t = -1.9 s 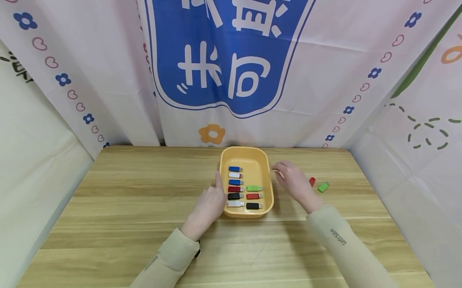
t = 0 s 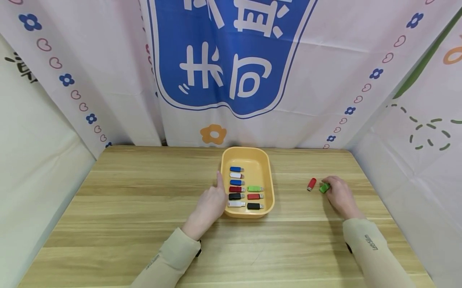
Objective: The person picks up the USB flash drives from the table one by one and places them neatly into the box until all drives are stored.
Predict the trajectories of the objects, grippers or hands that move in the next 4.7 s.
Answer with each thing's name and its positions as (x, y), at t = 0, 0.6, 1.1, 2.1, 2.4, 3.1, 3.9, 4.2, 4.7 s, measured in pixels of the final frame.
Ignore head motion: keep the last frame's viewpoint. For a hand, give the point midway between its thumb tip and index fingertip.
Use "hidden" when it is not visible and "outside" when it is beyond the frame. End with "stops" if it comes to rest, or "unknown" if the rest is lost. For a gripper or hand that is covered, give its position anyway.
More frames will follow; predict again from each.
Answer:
green USB flash drive: (325, 188) (325, 189) (322, 189) (320, 185) (316, 182) (304, 176) (288, 178) (284, 177) (277, 174)
right hand: (321, 185) (319, 188) (317, 188) (315, 186) (311, 183) (300, 178) (284, 180) (279, 179) (273, 176)

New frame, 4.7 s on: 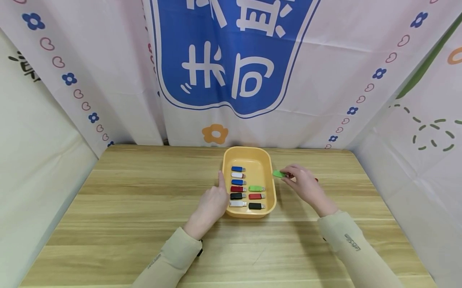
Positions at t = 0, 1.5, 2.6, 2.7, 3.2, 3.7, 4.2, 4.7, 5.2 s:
green USB flash drive: (279, 174) (262, 174) (256, 178) stops
right hand: (274, 176) (257, 175) (251, 179) stops

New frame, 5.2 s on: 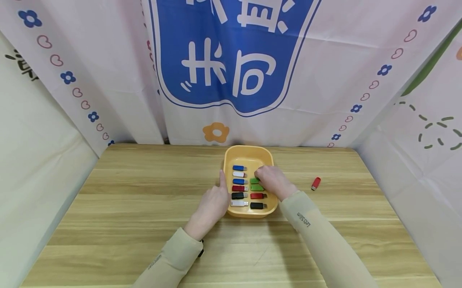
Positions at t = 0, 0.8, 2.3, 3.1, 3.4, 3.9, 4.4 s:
right hand: (252, 179) (251, 174) (287, 162) (310, 176) (312, 184) (308, 186) (307, 184)

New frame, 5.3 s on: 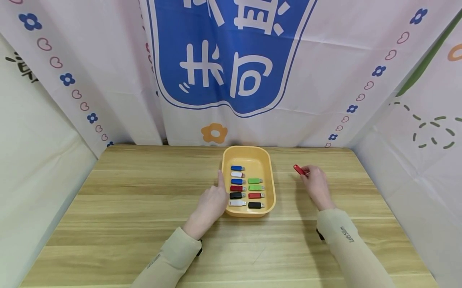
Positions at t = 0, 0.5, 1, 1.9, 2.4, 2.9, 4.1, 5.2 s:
red USB flash drive: (299, 170) (294, 165) (291, 161) (278, 160) (265, 161) (258, 163) (255, 171) (252, 173)
right hand: (295, 173) (291, 167) (288, 163) (274, 161) (262, 162) (254, 164) (251, 170) (249, 171)

